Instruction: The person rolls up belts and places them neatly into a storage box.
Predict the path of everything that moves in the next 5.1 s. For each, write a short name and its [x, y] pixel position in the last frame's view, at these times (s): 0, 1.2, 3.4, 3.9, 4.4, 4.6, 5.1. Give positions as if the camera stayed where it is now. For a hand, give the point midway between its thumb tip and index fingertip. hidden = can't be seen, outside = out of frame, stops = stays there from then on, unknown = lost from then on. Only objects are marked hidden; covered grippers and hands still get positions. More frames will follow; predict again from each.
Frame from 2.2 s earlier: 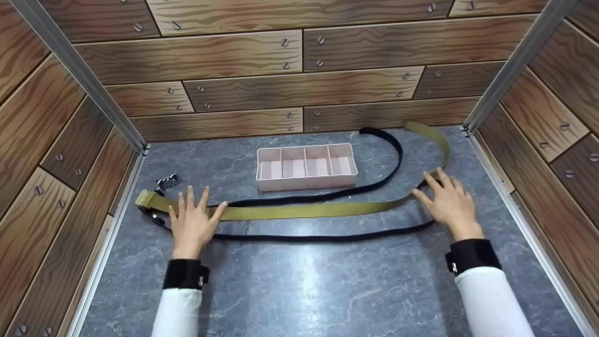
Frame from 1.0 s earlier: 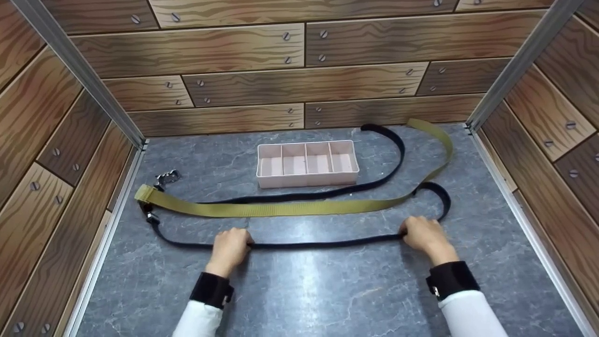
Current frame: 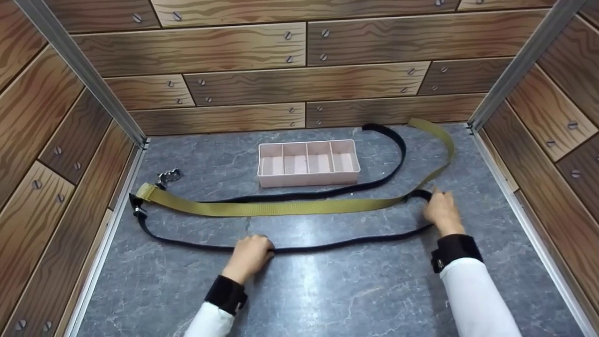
black belt with metal buckle: [304, 250] [305, 264] [313, 266] [314, 267] [314, 266] [314, 266] [317, 279]
left hand: [281, 255] [310, 243] [322, 235] [322, 236] [320, 232] stops
right hand: [431, 201] [364, 223] [331, 230] [335, 233] [328, 229] [327, 223] [333, 225]

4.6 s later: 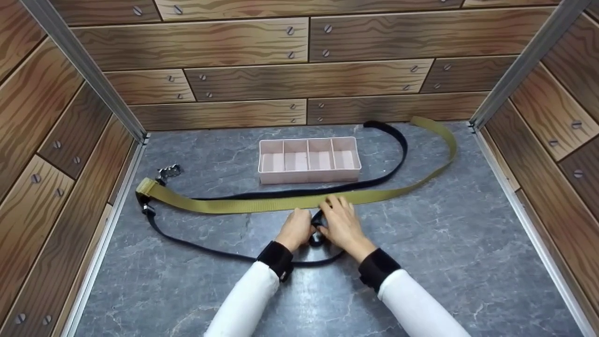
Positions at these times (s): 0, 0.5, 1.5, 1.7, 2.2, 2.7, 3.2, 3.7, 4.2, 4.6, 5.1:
black belt with metal buckle: [314, 263] [316, 276] [320, 275] [319, 273] [322, 265] [323, 264] [323, 263] [332, 241] [318, 237] [321, 237] [325, 234]
left hand: [320, 227] [321, 226] [325, 221] [328, 221] [329, 217] [328, 222] [329, 222] [336, 261] [319, 240] [328, 233] [325, 232]
right hand: [328, 220] [333, 222] [337, 218] [340, 218] [343, 217] [339, 220] [341, 224] [349, 218] [345, 219] [334, 223] [335, 226]

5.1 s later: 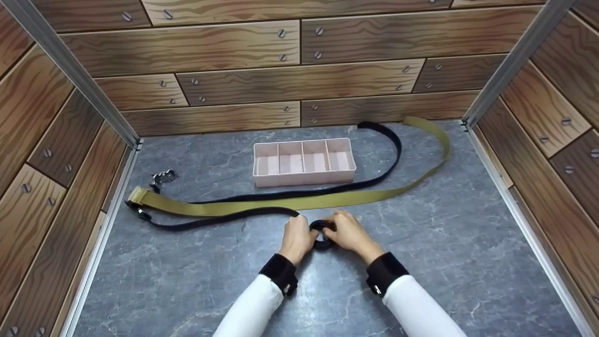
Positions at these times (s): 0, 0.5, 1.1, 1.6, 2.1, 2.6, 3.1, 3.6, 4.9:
black belt with metal buckle: [322, 236] [320, 243] [325, 238] [327, 240] [333, 238] [334, 233] stops
left hand: [321, 234] [320, 239] [325, 240] [323, 252] [336, 235] [336, 238] stops
right hand: [331, 228] [327, 236] [341, 237] [340, 226] [338, 225] [344, 220] stops

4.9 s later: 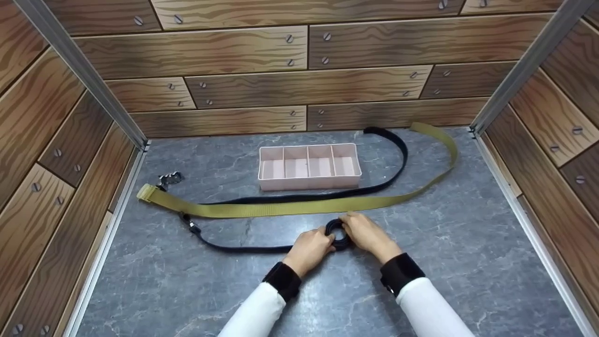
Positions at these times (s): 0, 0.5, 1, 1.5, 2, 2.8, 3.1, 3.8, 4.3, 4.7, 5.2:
black belt with metal buckle: [337, 235] [335, 234] [333, 237] [333, 236] [347, 239] [344, 239] [343, 237] [346, 238] stops
left hand: [340, 246] [340, 247] [336, 249] [338, 245] [305, 261] [329, 244] [346, 255] [344, 241] [345, 243] [345, 247] [346, 250]

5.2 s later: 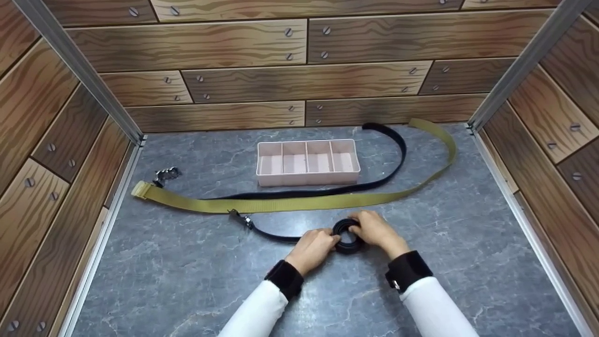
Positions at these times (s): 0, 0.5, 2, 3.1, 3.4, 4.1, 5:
black belt with metal buckle: [346, 237] [347, 237] [347, 237] [345, 241] [345, 236] [342, 237] [335, 245]
left hand: [344, 246] [344, 242] [346, 241] [346, 249] [346, 247] [328, 259] [334, 243]
right hand: [355, 226] [355, 228] [354, 229] [352, 229] [358, 229] [359, 234] [345, 234]

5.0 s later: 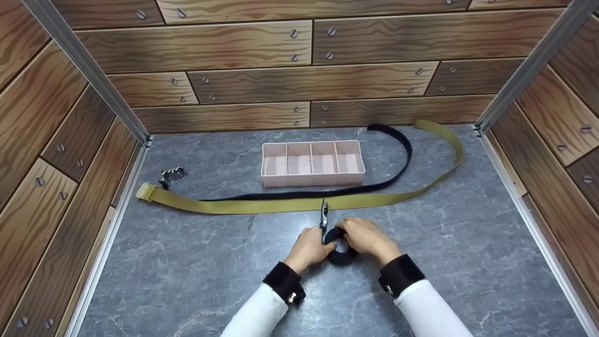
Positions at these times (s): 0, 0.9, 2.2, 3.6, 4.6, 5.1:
black belt with metal buckle: [340, 246] [335, 247] [324, 222] [291, 196] [274, 154] [273, 159]
left hand: [338, 245] [333, 240] [328, 217] [297, 195] [284, 163] [285, 170]
right hand: [349, 236] [347, 236] [343, 215] [346, 186] [349, 194] [349, 195]

